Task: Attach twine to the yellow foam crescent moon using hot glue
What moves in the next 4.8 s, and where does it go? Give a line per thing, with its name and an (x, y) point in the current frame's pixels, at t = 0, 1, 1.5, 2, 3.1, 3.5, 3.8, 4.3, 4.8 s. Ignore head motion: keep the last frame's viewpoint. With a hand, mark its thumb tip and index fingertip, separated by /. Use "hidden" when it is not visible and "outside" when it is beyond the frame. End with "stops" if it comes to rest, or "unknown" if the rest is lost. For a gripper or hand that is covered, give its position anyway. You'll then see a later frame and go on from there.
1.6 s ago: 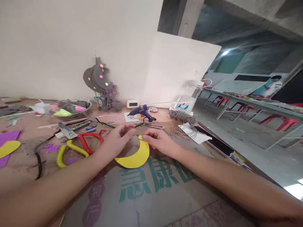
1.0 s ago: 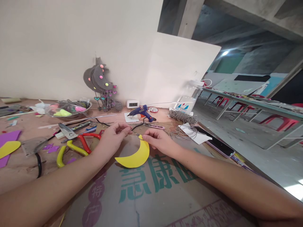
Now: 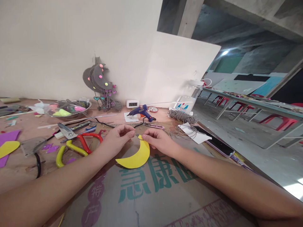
yellow foam crescent moon: (139, 160) (145, 161) (144, 158) (140, 160) (143, 159) (144, 159) (146, 159) (145, 160) (143, 160)
left hand: (136, 131)/(134, 132) (139, 136)/(138, 139) (139, 135)/(138, 138) (138, 136)/(138, 137) (138, 135)/(138, 136) (138, 135)/(138, 136) (138, 136)/(137, 138) stops
right hand: (141, 136)/(144, 141) (141, 137)/(143, 141) (143, 134)/(144, 139) (142, 136)/(143, 141) (142, 136)/(143, 140) (142, 135)/(144, 139) (142, 135)/(144, 139) (142, 136)/(143, 140) (157, 117)/(153, 118)

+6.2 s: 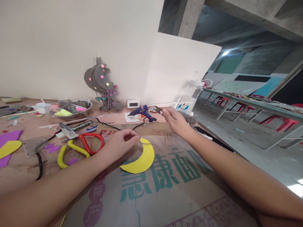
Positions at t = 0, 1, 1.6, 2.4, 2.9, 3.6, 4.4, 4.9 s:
yellow foam crescent moon: (144, 162) (142, 164) (141, 169) stops
small thread snips: (162, 113) (155, 140) (151, 138) (148, 142) (148, 143) (147, 142) (147, 144) (149, 139)
short piece of twine: (145, 143) (147, 148) (146, 154) (146, 156) stops
left hand: (140, 136)/(138, 141) (142, 137)/(139, 143) (141, 140)/(138, 146) (142, 142)/(139, 149) (142, 143)/(139, 149) (142, 142)/(139, 148) stops
right hand: (164, 110)/(158, 113) (148, 142)/(150, 148) (154, 141)/(148, 135) (152, 143)/(145, 139) (152, 143)/(146, 140) (152, 144)/(145, 139) (151, 144)/(145, 141) (153, 141)/(147, 135)

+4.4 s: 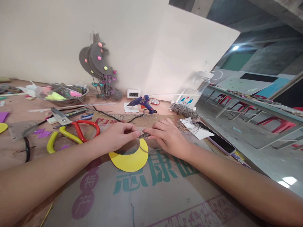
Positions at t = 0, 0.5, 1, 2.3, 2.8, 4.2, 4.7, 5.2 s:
small thread snips: (146, 135) (149, 130) (147, 134) (155, 125) (147, 133) stops
right hand: (151, 136)/(144, 132) (154, 133)/(147, 126) (152, 135)/(146, 131) (156, 129)/(149, 120) (152, 135)/(145, 127) (151, 137)/(145, 132) stops

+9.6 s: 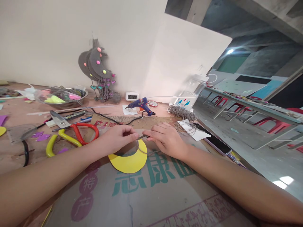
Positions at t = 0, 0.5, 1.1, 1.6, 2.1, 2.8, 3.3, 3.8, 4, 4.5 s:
yellow foam crescent moon: (135, 163) (136, 160) (136, 159) (138, 154) (137, 154) (135, 152) (136, 152) (137, 155) (137, 155) (136, 150)
small thread snips: (144, 136) (156, 137) (156, 139) (156, 137) (157, 138) (157, 138) (157, 138) (153, 139) (153, 138) (157, 124)
short piece of twine: (141, 151) (142, 146) (142, 147) (143, 144) (143, 144) (140, 140) (141, 140) (140, 140) (141, 140) (141, 130)
left hand: (140, 136)/(135, 141) (138, 132)/(135, 137) (135, 126)/(135, 128) (140, 135)/(138, 136) (131, 124)/(129, 133) (134, 127)/(133, 133) (135, 126)/(135, 122) (139, 131)/(138, 135) (139, 130)/(137, 135) (135, 126)/(134, 130)
right hand: (150, 138)/(144, 133) (144, 139)/(146, 141) (144, 140)/(147, 145) (145, 136)/(148, 142) (146, 137)/(148, 142) (145, 137)/(148, 143) (146, 137)/(149, 143) (142, 143)/(149, 146) (144, 139)/(149, 146) (151, 126)/(153, 134)

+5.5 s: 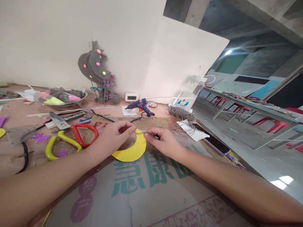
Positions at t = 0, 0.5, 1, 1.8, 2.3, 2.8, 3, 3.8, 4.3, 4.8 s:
yellow foam crescent moon: (135, 153) (134, 148) (137, 155) (138, 157) (139, 157) (140, 159) (139, 159) (138, 157) stops
small thread snips: (155, 136) (173, 114) (158, 133) (157, 138) (158, 137) (157, 137) (157, 138) (157, 137) (162, 118) (156, 122)
short piece of twine: (141, 133) (140, 131) (141, 136) (141, 138) (142, 137) (141, 138) (141, 139) (142, 136) (142, 143) (141, 143)
right hand: (144, 137)/(146, 142) (165, 113)/(164, 116) (146, 132)/(144, 135) (144, 137)/(145, 142) (145, 135)/(146, 141) (145, 136)/(147, 142) (144, 137)/(146, 142) (145, 136)/(150, 143) (159, 121)/(154, 118) (160, 118)/(157, 112)

